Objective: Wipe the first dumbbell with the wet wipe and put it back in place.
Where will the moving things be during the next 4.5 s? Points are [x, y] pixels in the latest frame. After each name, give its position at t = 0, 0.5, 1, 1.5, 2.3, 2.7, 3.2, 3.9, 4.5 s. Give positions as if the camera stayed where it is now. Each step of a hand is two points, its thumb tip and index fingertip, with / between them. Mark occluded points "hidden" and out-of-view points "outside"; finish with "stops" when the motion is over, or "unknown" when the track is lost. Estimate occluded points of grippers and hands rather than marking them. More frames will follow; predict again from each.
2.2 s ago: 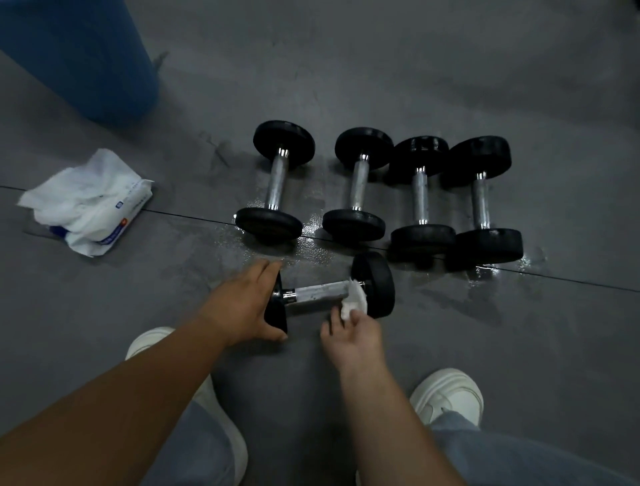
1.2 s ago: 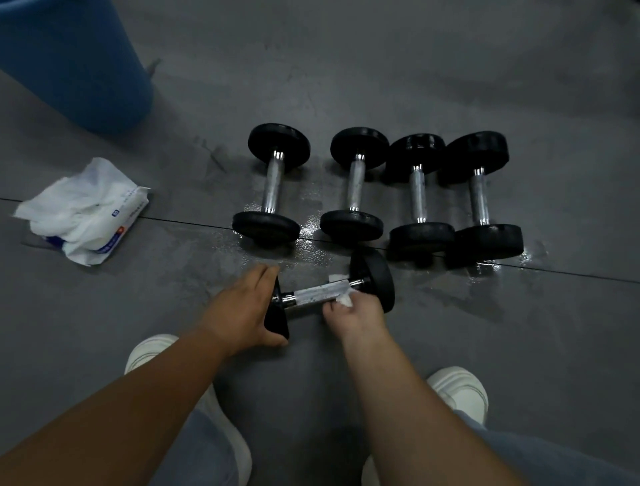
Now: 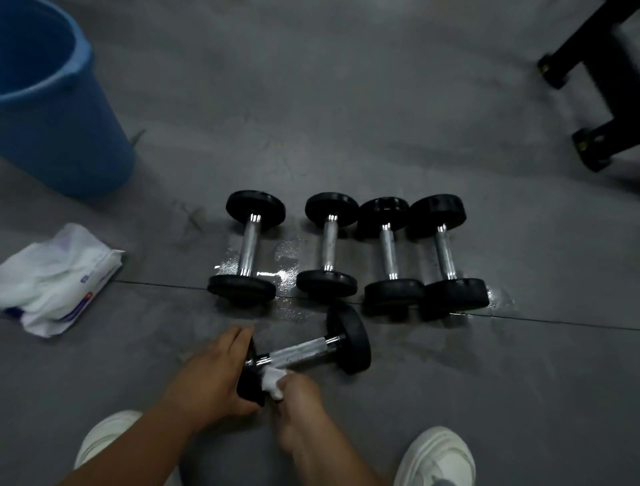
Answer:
white wet wipe: [273, 381] [279, 371] [281, 380] [300, 365] [331, 357] hidden hidden hidden hidden
left hand: [262, 412]/[251, 324] [260, 405]/[252, 320] [256, 395]/[250, 316] [257, 400]/[250, 316] [260, 403]/[251, 318] [259, 405]/[251, 318] [256, 402]/[251, 318] [269, 407]/[228, 321] [260, 385]/[239, 332]
right hand: [277, 384]/[276, 377] [275, 380]/[271, 368] [278, 390]/[271, 368] [300, 375]/[297, 357] [331, 360]/[330, 344] [307, 356]/[301, 335] [305, 348]/[295, 338] [271, 380]/[264, 360] [271, 379]/[260, 338]

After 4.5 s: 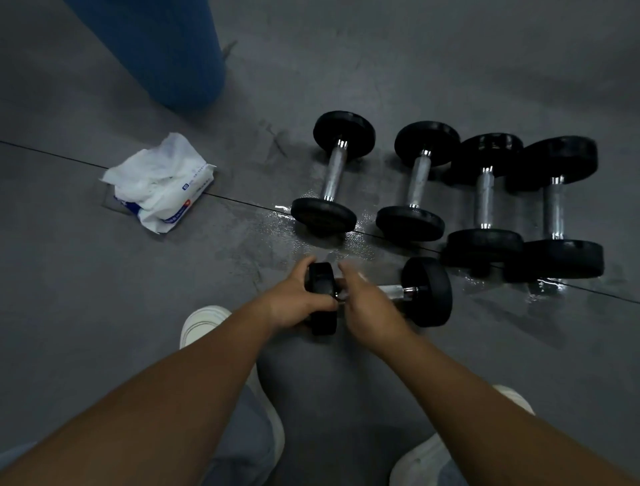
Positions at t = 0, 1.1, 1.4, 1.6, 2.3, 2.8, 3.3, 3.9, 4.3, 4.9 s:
black dumbbell with thick ends: [372, 294] [379, 319] [379, 314] [379, 319] [383, 315] [379, 311] [378, 311] [381, 303] stops
white wet wipe: hidden [359, 291] [372, 287] [366, 310] [396, 309] [407, 332] [403, 312] [344, 289] [344, 321] [354, 292]
left hand: [337, 306]/[317, 256] [331, 343]/[333, 282] [333, 332]/[339, 263] [330, 343]/[344, 270] [337, 336]/[338, 286] [336, 346]/[333, 283] [339, 351]/[334, 273] [338, 340]/[334, 286] [320, 338]/[325, 268] [342, 352]/[336, 260]
right hand: [346, 303]/[339, 264] [350, 299]/[348, 299] [365, 317]/[349, 304] [369, 328]/[354, 323] [400, 326]/[392, 324] [413, 329]/[398, 323] [405, 322]/[403, 314] [353, 302]/[344, 279] [353, 327]/[338, 330] [350, 324]/[339, 289]

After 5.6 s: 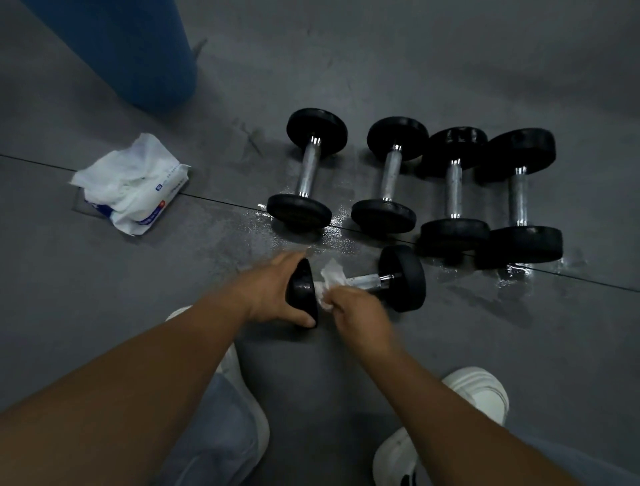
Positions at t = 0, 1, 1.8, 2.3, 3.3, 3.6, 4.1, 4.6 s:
white wet wipe: [331, 280] [339, 280] [365, 288] [377, 295] [343, 268] [357, 274] [348, 294] [331, 308]
right hand: [332, 307]/[323, 306] [344, 282]/[340, 272] [363, 295]/[358, 283] [383, 291]/[376, 288] [346, 287]/[333, 277] [351, 286]/[342, 275] [347, 291]/[341, 278] [329, 310]/[330, 296]

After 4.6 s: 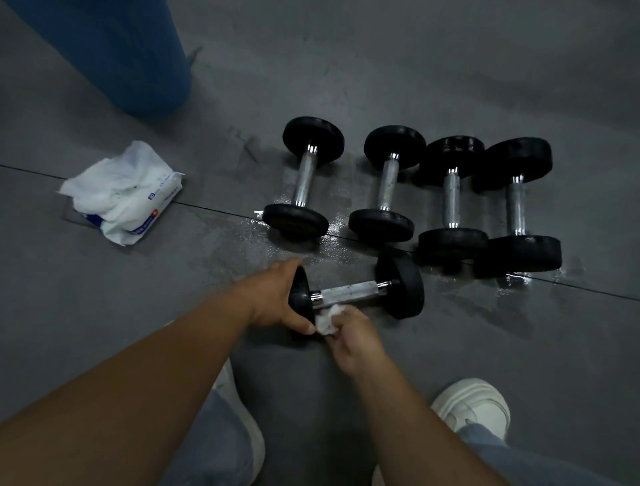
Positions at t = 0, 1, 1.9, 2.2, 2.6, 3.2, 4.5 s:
black dumbbell with thick ends: [350, 293] [361, 299] [357, 299] stops
white wet wipe: [328, 320] [345, 312] hidden hidden hidden hidden [416, 247]
left hand: [314, 334]/[304, 268] [324, 334]/[320, 258] [305, 326]/[316, 248] [303, 338]/[314, 258] [303, 333]/[314, 257] [307, 338]/[313, 255] [326, 280]/[310, 263]
right hand: [326, 321]/[328, 307] [347, 319]/[348, 297] [343, 302]/[336, 294] [353, 304]/[347, 300] [341, 303]/[332, 295] [342, 309]/[327, 297] [408, 246]/[418, 253]

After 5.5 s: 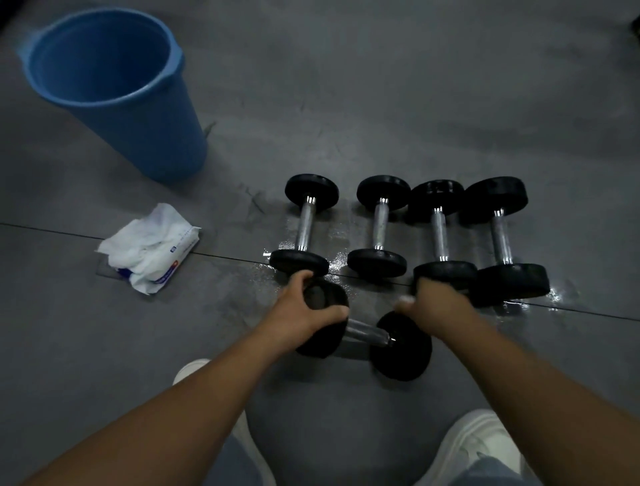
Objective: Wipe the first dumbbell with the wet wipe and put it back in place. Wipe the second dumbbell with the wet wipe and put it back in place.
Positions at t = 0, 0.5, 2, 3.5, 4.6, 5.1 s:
black dumbbell with thick ends: [363, 333] [412, 361] [221, 186] stops
black dumbbell with thin ends: [305, 225] [305, 225] [305, 225] [268, 322] [348, 344] [346, 339]
white wet wipe: [406, 300] hidden hidden [304, 297] [318, 332] [321, 320]
left hand: [350, 313]/[318, 277] [435, 374]/[418, 277] [234, 190]/[230, 127] [215, 352]/[228, 355] [311, 367]/[296, 303] [307, 369]/[313, 295]
right hand: [397, 302]/[416, 299] [473, 310]/[445, 257] [287, 194]/[267, 145] [301, 297]/[302, 293] [328, 339]/[323, 332] [322, 353]/[308, 328]

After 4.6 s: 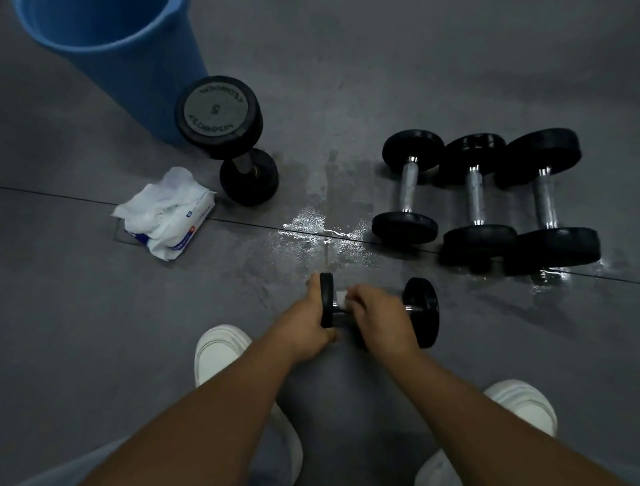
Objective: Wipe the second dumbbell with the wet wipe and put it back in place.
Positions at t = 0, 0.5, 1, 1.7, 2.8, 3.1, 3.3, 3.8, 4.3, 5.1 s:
black dumbbell with thin ends: [374, 311] [373, 306] [372, 291] [374, 284] [382, 306] [371, 312] [373, 313] [354, 284] [356, 284] [362, 282]
white wet wipe: [342, 299] [345, 286] [339, 274] [341, 290] [344, 298] [375, 307] [362, 312] [333, 268] [346, 317] [378, 260]
left hand: [335, 334]/[318, 269] [331, 336]/[336, 261] [335, 313]/[331, 245] [325, 316]/[331, 250] [335, 328]/[343, 259] [324, 335]/[337, 263] [319, 338]/[344, 264] [310, 314]/[321, 251] [322, 291]/[320, 254] [331, 323]/[334, 248]
right hand: [353, 306]/[347, 299] [347, 320]/[332, 295] [350, 301]/[339, 272] [343, 302]/[344, 285] [345, 306]/[343, 292] [385, 314]/[384, 311] [359, 322]/[363, 317] [331, 309]/[340, 278] [357, 332]/[343, 314] [376, 287]/[379, 254]

